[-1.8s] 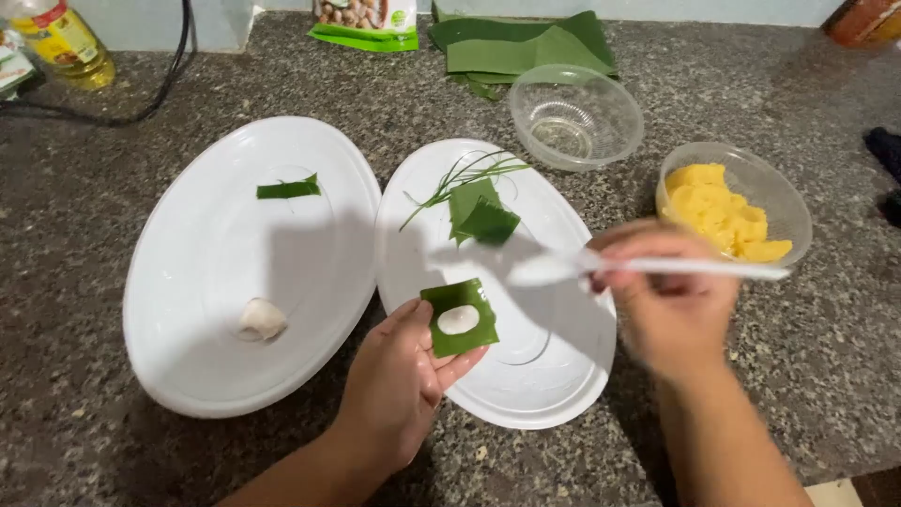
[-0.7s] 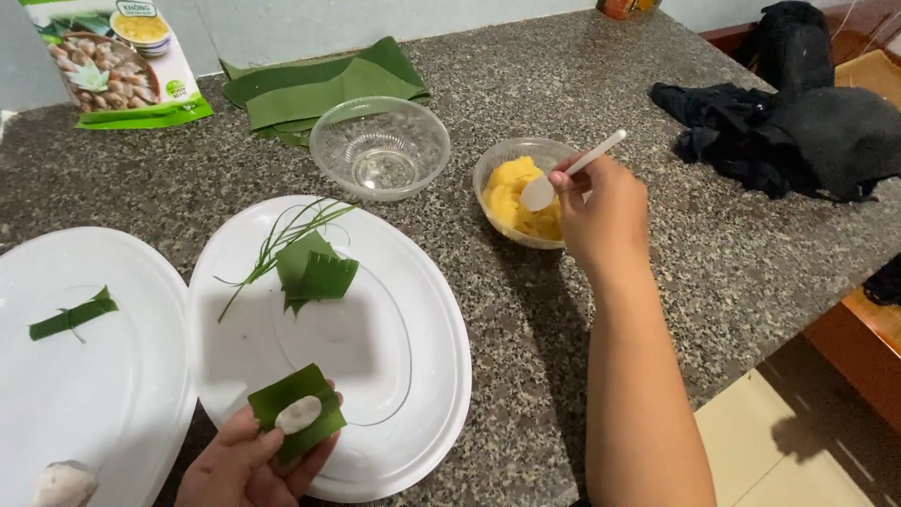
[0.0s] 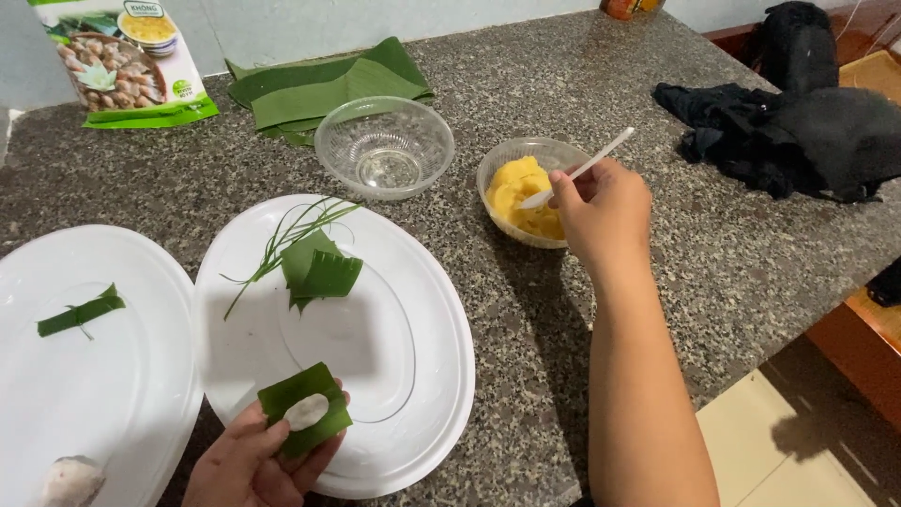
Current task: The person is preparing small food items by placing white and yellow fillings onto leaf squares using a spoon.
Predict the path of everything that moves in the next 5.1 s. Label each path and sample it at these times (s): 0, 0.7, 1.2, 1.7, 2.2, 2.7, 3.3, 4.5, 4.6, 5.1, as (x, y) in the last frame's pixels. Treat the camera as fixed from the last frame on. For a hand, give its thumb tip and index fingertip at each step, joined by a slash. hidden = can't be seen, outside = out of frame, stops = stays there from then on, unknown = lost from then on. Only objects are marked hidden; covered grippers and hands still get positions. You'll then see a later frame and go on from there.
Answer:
white plastic spoon: (576, 172) (598, 162) (407, 311) (378, 342) (390, 359) (386, 374) (384, 393) (352, 405) (350, 390) (374, 363)
banana leaf square with white dough: (306, 408) (307, 409) (339, 407) (339, 420) (339, 420) (334, 417) (316, 405) (312, 405) (311, 405) (303, 404)
left hand: (285, 423)/(309, 382) (307, 400)/(334, 375) (268, 402)/(299, 379) (280, 402)/(311, 386) (303, 409)/(330, 403) (298, 408)/(326, 399) (281, 411)/(288, 427) (278, 411)/(291, 414) (281, 410)/(292, 410) (273, 400)/(283, 413)
right hand: (559, 173)/(559, 181) (558, 174)/(556, 184) (418, 276)/(418, 278) (372, 336)/(368, 330) (363, 394)/(348, 384) (363, 403)/(348, 406) (348, 419)/(343, 410) (331, 406)/(320, 400) (337, 392)/(325, 386) (358, 374)/(348, 361)

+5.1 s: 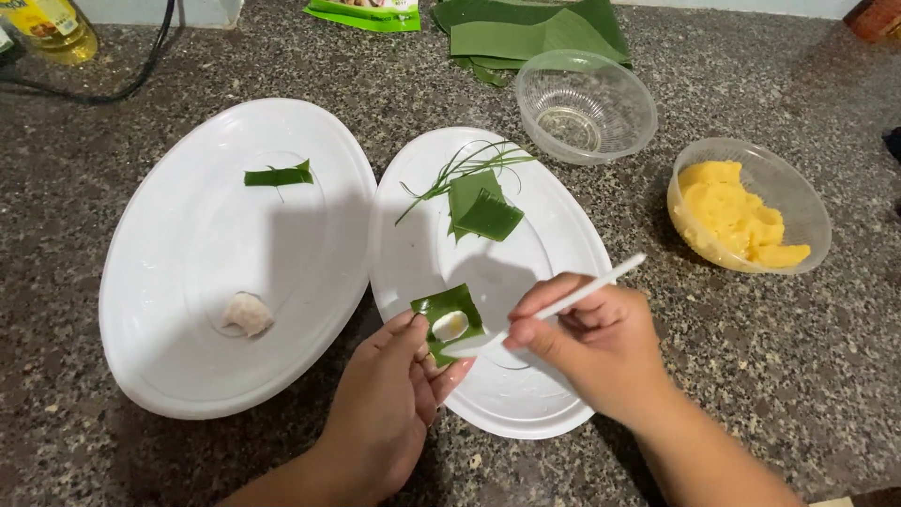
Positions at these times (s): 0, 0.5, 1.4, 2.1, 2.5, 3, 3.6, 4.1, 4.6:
white plastic spoon: (543, 313) (563, 313) (560, 302) (588, 273) (574, 301) (573, 310) (567, 328) (568, 334) (588, 307)
banana leaf square with white dough: (449, 324) (451, 325) (455, 327) (463, 333) (459, 329) (461, 329) (476, 346) stops
left hand: (425, 309)/(430, 325) (426, 317)/(432, 328) (426, 318)/(435, 324) (430, 318)/(455, 309) (437, 319)/(461, 312) (433, 322)/(449, 306) (438, 331)/(446, 318) (456, 338)/(477, 350) (450, 338)/(470, 315)
right hand: (523, 317)/(519, 301) (513, 318)/(511, 309) (523, 305)/(524, 307) (570, 271)/(562, 276) (540, 304)/(537, 306) (543, 317)/(546, 310) (561, 345)/(553, 330) (554, 352)/(539, 348) (584, 310)/(563, 313)

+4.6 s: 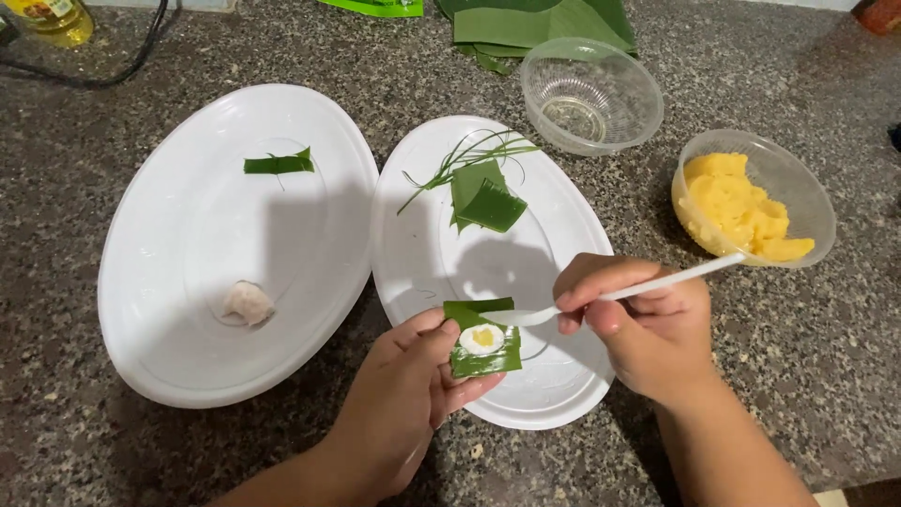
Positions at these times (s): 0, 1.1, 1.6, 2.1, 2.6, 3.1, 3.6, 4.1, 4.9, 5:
white plastic spoon: (605, 296) (619, 294) (586, 275) (539, 252) stops
banana leaf square with white dough: (481, 338) (470, 327) (464, 311) (465, 313) (482, 333) (478, 337) (482, 333) (485, 343) (480, 328) (481, 326)
left hand: (452, 329)/(472, 306) (440, 315)/(473, 296) (441, 300)/(469, 272) (444, 302)/(474, 278) (459, 314)/(487, 289) (458, 310)/(484, 290) (457, 322)/(485, 288) (475, 327)/(496, 316) (458, 305)/(476, 307) (457, 303)/(476, 306)
right hand: (589, 302)/(567, 305) (602, 301)/(583, 302) (582, 292)/(551, 260) (584, 314)/(538, 303) (513, 323)/(504, 307) (514, 334)/(501, 327) (498, 328)/(507, 324) (497, 329)/(496, 318) (517, 336)/(496, 307) (515, 335)/(498, 318)

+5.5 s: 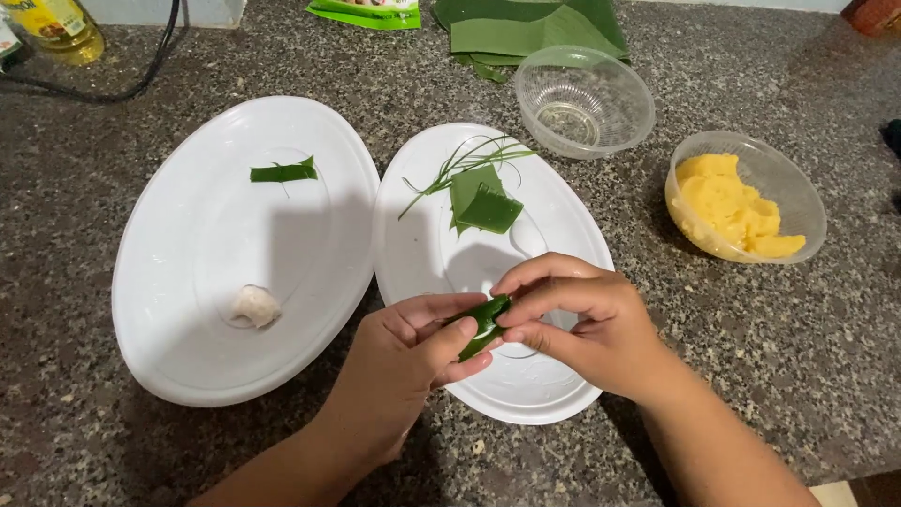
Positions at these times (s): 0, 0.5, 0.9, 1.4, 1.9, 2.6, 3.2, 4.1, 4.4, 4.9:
banana leaf square with white dough: (480, 325) (480, 321) (481, 316) (482, 319) (484, 319) (485, 320) (499, 309) (407, 239) (401, 236) (392, 235)
left hand: (476, 323)/(492, 301) (495, 344)/(501, 305) (479, 331)/(492, 300) (478, 334)/(486, 302) (485, 338)/(491, 341) (488, 340)/(487, 299) (490, 333)/(483, 290) (405, 262)/(399, 238) (397, 258)/(396, 237) (389, 253)/(388, 234)
right hand: (510, 337)/(500, 322) (499, 327)/(511, 321) (511, 317)/(528, 284) (502, 320)/(506, 313) (500, 333)/(504, 315) (501, 320)/(497, 305) (512, 299)/(512, 289) (446, 188)/(446, 188) (439, 199)/(441, 197) (442, 197)/(438, 194)

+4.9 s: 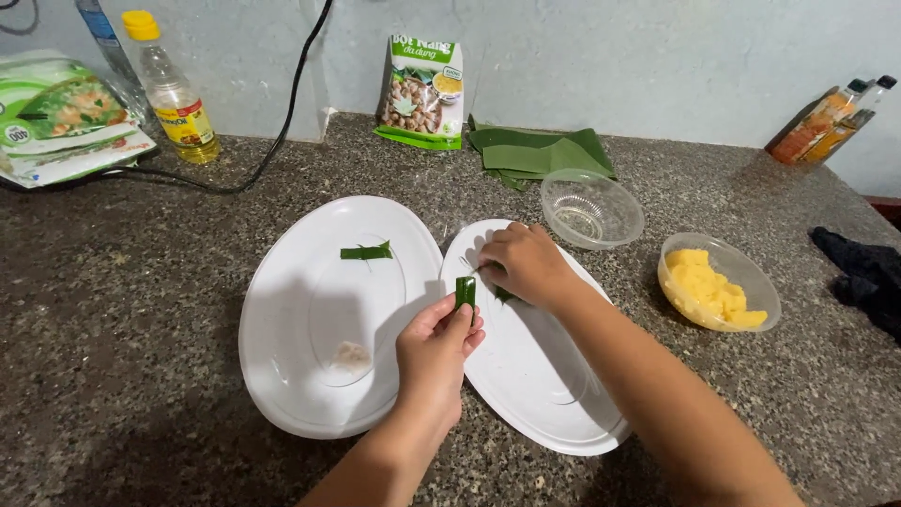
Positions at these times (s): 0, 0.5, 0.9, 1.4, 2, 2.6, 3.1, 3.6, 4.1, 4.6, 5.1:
banana leaf square with white dough: (465, 296) (467, 299) (518, 319) (562, 373) (499, 316) (496, 314) (489, 306) (489, 304) (483, 300) (507, 315) (549, 349)
thin green leaf strip: hidden (525, 229) (594, 223) (548, 312) (517, 322) (515, 315) (505, 316) (507, 317) (502, 311) (507, 319) (513, 328)
thin green leaf strip: hidden hidden hidden (551, 306) (556, 295) (567, 306) (625, 276) (593, 267) (565, 260) (499, 278) (499, 278)
left hand: (467, 309)/(458, 296) (467, 310)/(462, 299) (520, 337)/(522, 323) (554, 386)/(550, 349) (494, 337)/(493, 318) (488, 331)/(485, 321) (483, 322)/(483, 314) (484, 321)/(487, 310) (476, 317)/(473, 309) (498, 330)/(492, 316) (539, 362)/(521, 310)
right hand: (487, 270)/(484, 268) (525, 195)/(525, 201) (616, 203)/(617, 210) (577, 283)/(584, 282) (548, 306)/(552, 308) (582, 303)/(580, 302) (635, 269)/(643, 266) (543, 347)/(535, 362) (584, 269)/(572, 260) (529, 354)/(529, 333) (541, 314)/(533, 318)

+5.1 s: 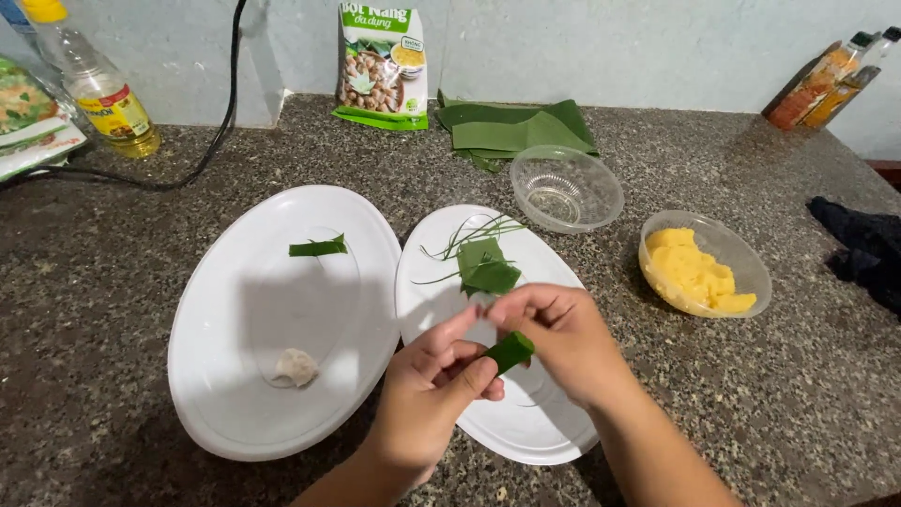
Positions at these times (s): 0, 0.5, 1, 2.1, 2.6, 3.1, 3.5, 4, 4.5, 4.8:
banana leaf square with white dough: (505, 353) (477, 328) (460, 311) hidden (458, 360) (447, 346) (459, 331) (459, 323) stops
thin green leaf strip: (466, 331) (472, 342) (449, 317) (455, 379) (455, 358) (459, 360) (458, 335) stops
left hand: (494, 369)/(477, 309) (464, 342)/(467, 323) (444, 329)/(438, 321) (448, 337)/(464, 336) (460, 346)/(460, 346) (449, 348)/(464, 354) (440, 336)/(453, 332) (440, 329)/(445, 334) stops
right hand: (495, 315)/(487, 320) (480, 338)/(471, 349) (480, 347)/(484, 323) (459, 381)/(468, 375) (449, 394)/(446, 393) (468, 358)/(453, 346) (468, 337)/(468, 321) (464, 347)/(465, 319) (467, 344)/(462, 331) (473, 338)/(469, 322)

